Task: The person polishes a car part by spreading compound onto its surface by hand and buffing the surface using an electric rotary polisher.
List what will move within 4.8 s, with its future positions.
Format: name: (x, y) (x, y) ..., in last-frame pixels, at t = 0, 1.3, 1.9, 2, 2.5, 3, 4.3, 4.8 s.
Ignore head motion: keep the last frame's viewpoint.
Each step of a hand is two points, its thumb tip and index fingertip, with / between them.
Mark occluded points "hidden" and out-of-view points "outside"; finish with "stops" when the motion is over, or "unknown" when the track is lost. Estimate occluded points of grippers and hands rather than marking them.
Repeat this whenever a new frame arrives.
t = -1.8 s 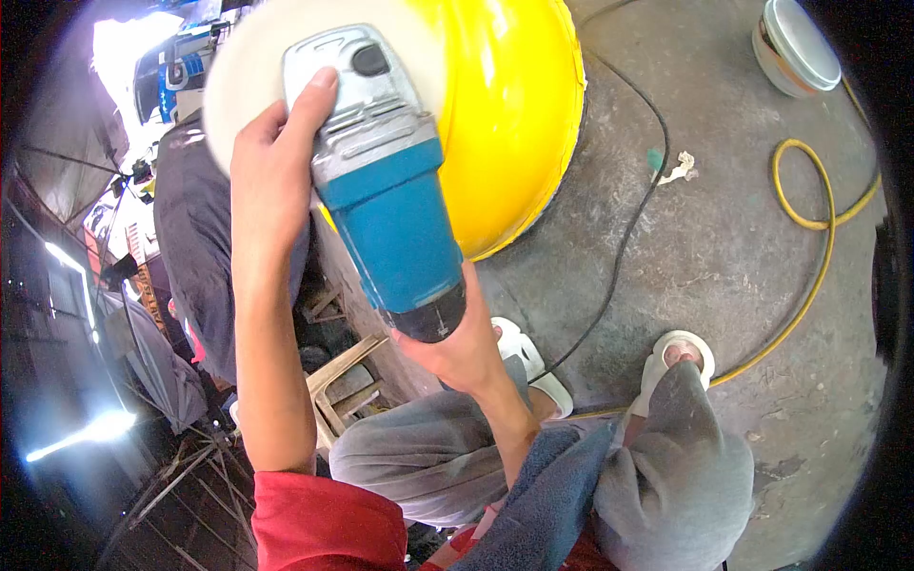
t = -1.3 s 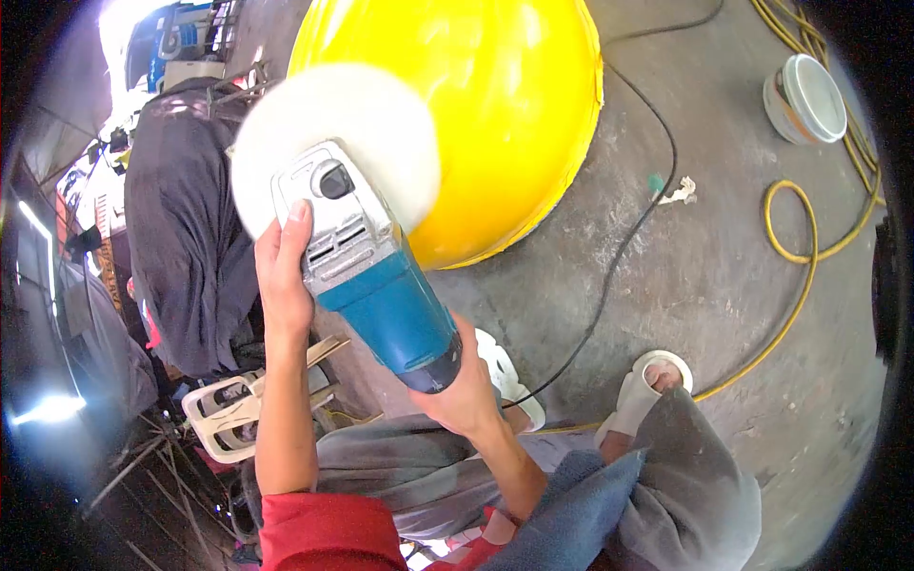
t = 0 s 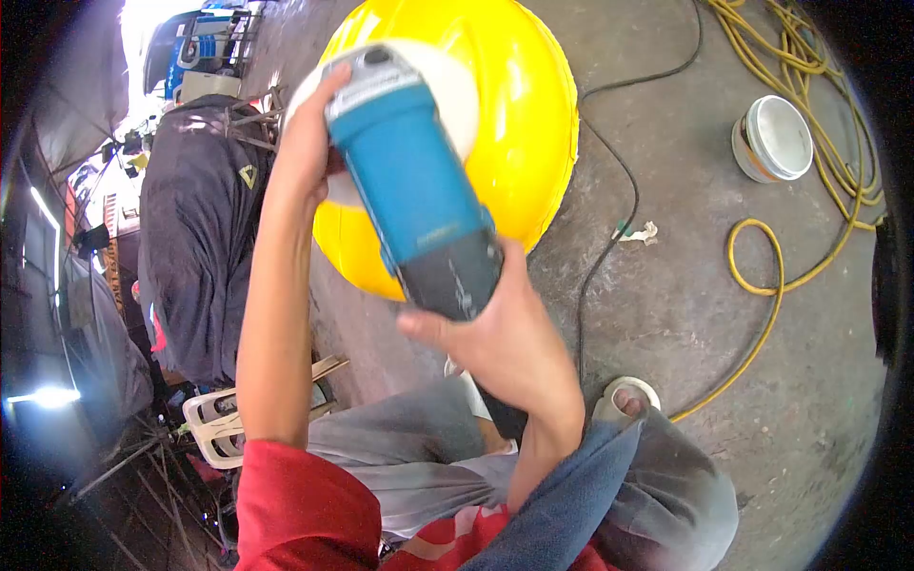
blue rotary polisher with white wool pad: (393, 150) (415, 175) (429, 202) (442, 178) (371, 235) (236, 358) (498, 240) (444, 328)
left hand: (345, 68)/(366, 87) (395, 91)/(374, 130) (417, 121)/(388, 163) (430, 94)/(389, 138) (324, 171)/(334, 193) (196, 373)/(211, 337) (404, 237)/(460, 224) (377, 326)/(410, 303)
right hand: (410, 318)/(492, 241) (403, 343)/(448, 273) (425, 366)/(462, 294) (429, 346)/(470, 273) (417, 377)/(452, 298) (387, 406)/(340, 318) (635, 383)/(639, 252) (572, 406)/(558, 297)

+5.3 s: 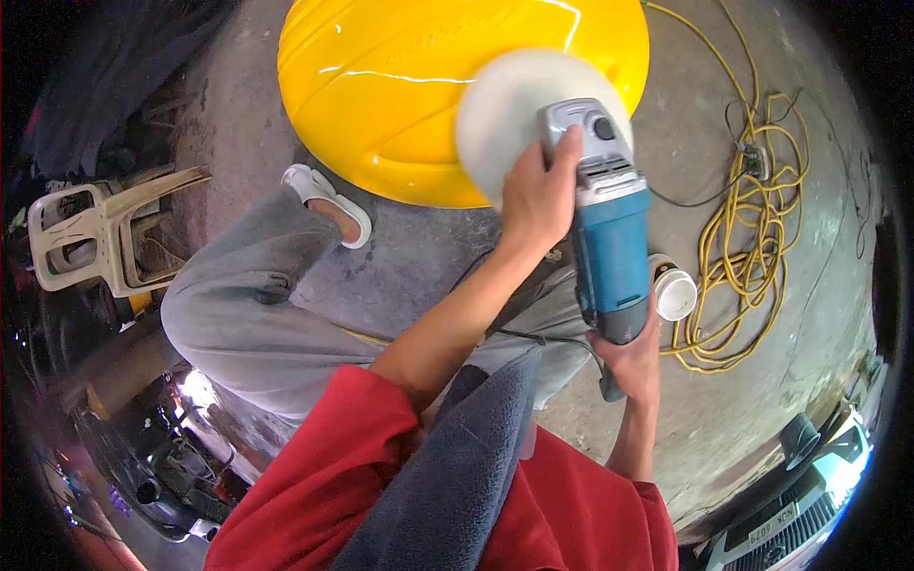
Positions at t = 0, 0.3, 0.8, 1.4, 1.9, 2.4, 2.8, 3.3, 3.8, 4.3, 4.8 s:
blue rotary polisher with white wool pad: (603, 197) (439, 258) (569, 191) (599, 190) (573, 204) (409, 193) (544, 146) (572, 129) (458, 165) (252, 273) (228, 256)
left hand: (573, 132)/(558, 163) (381, 217)/(403, 199) (519, 131)/(527, 142) (580, 124)/(565, 153) (547, 133)/(550, 154) (379, 107)/(391, 121) (604, 88)/(548, 89) (626, 73)/(568, 76) (376, 98)/(387, 83) (138, 304)/(161, 243) (139, 285)/(153, 244)
right hand: (589, 335)/(631, 281) (512, 359)/(536, 288) (589, 338)/(633, 276) (594, 338)/(639, 278) (584, 349)/(626, 283) (438, 356)/(466, 275) (462, 282)/(505, 229) (495, 256)/(531, 207) (562, 325)/(605, 270) (636, 302)/(691, 279) (621, 158)/(669, 123)

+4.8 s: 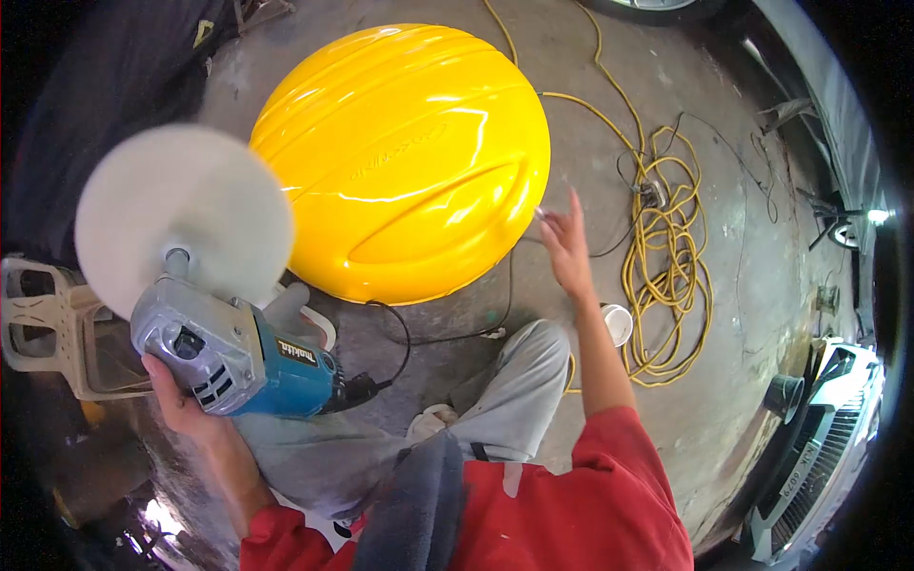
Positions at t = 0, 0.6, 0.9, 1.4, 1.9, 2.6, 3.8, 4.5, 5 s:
blue rotary polisher with white wool pad: (236, 343) (221, 353) (221, 353) (225, 350) (219, 347) (225, 348) (267, 398) (341, 375) (530, 292)
left hand: (147, 361)/(157, 325) (145, 373)/(156, 348) (147, 376)/(158, 348) (147, 369)/(160, 340) (141, 363)/(156, 333) (147, 363)/(159, 331) (169, 395)/(195, 349) (250, 348)/(277, 322) (482, 246)/(498, 265)
right hand: (542, 227)/(572, 190) (505, 199)/(524, 161) (448, 244)/(470, 194) (363, 302)/(371, 252) (591, 341)/(623, 313) (602, 339)/(617, 319) (355, 234)/(286, 229) (448, 438)/(429, 389) (549, 415)/(583, 354)

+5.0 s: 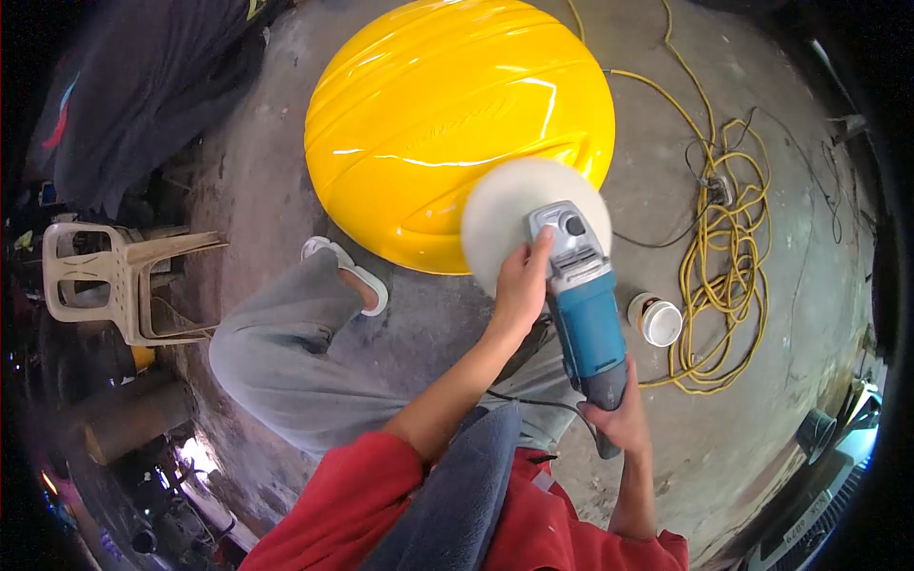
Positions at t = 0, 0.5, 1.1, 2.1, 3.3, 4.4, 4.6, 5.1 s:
blue rotary polisher with white wool pad: (577, 278) (472, 305) (465, 296) (570, 254) (401, 296) (462, 249) (474, 244) (492, 240)
left hand: (530, 227)/(547, 246) (419, 274)/(444, 266) (420, 268)/(441, 259) (540, 213)/(547, 229) (359, 265)/(369, 256) (491, 243)/(472, 225) (506, 234)/(488, 218) (534, 238)/(504, 229)
right hand: (577, 408)/(623, 351) (539, 404)/(549, 333) (545, 405)/(552, 335) (603, 382)/(628, 314) (467, 408)/(484, 335) (436, 349)/(455, 302) (436, 346)/(456, 301) (454, 343)/(474, 291)

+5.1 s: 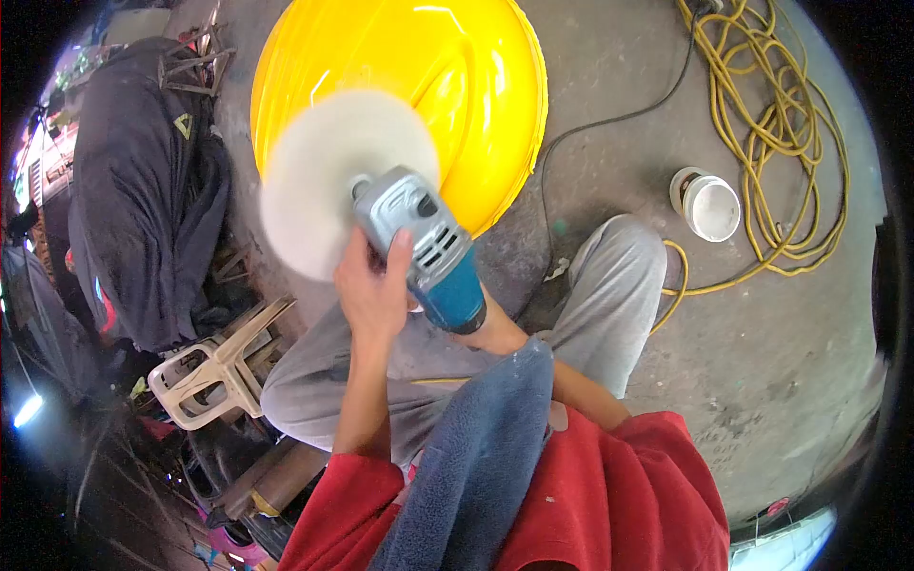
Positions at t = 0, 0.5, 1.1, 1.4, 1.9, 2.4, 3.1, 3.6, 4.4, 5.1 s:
blue rotary polisher with white wool pad: (414, 231) (422, 206) (392, 305) (484, 234) (419, 292) (411, 296) (442, 274) (503, 241) (485, 283) (407, 296)
left hand: (411, 229)/(393, 229) (416, 204)/(396, 203) (342, 308)/(358, 287) (406, 212)/(448, 205) (363, 288)/(389, 265) (353, 293)/(385, 270) (372, 270)/(409, 253) (422, 237)/(470, 230) (403, 274)/(442, 259) (344, 287)/(372, 279)
right hand: (449, 337)/(453, 273) (457, 325)/(462, 258) (518, 378)/(504, 301) (575, 365)/(607, 282) (533, 374)/(530, 296) (515, 376)/(520, 296) (543, 372)/(547, 290) (608, 365)/(622, 272) (593, 386)/(600, 301) (499, 381)/(499, 315)

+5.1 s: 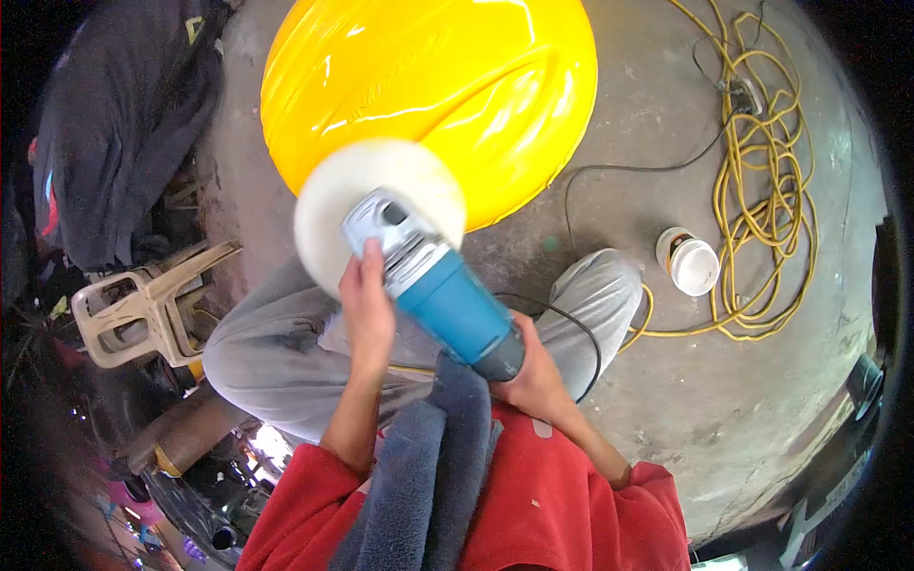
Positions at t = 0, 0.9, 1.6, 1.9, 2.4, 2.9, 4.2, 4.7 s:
blue rotary polisher with white wool pad: (420, 271) (505, 146) (498, 159) (459, 182) (438, 278) (542, 206) (542, 234) (522, 241)
left hand: (359, 244)/(382, 243) (523, 94)/(472, 118) (536, 122)/(488, 134) (454, 146)/(430, 170) (372, 263)/(396, 251) (481, 160)/(507, 190) (491, 201)/(502, 230) (457, 208)/(483, 223)
right hand: (490, 378)/(505, 313) (463, 305)/(503, 249) (451, 315)/(484, 258) (455, 331)/(483, 270) (541, 383)/(552, 303) (616, 362)/(646, 278) (595, 376)/(633, 306) (586, 374)/(622, 301)

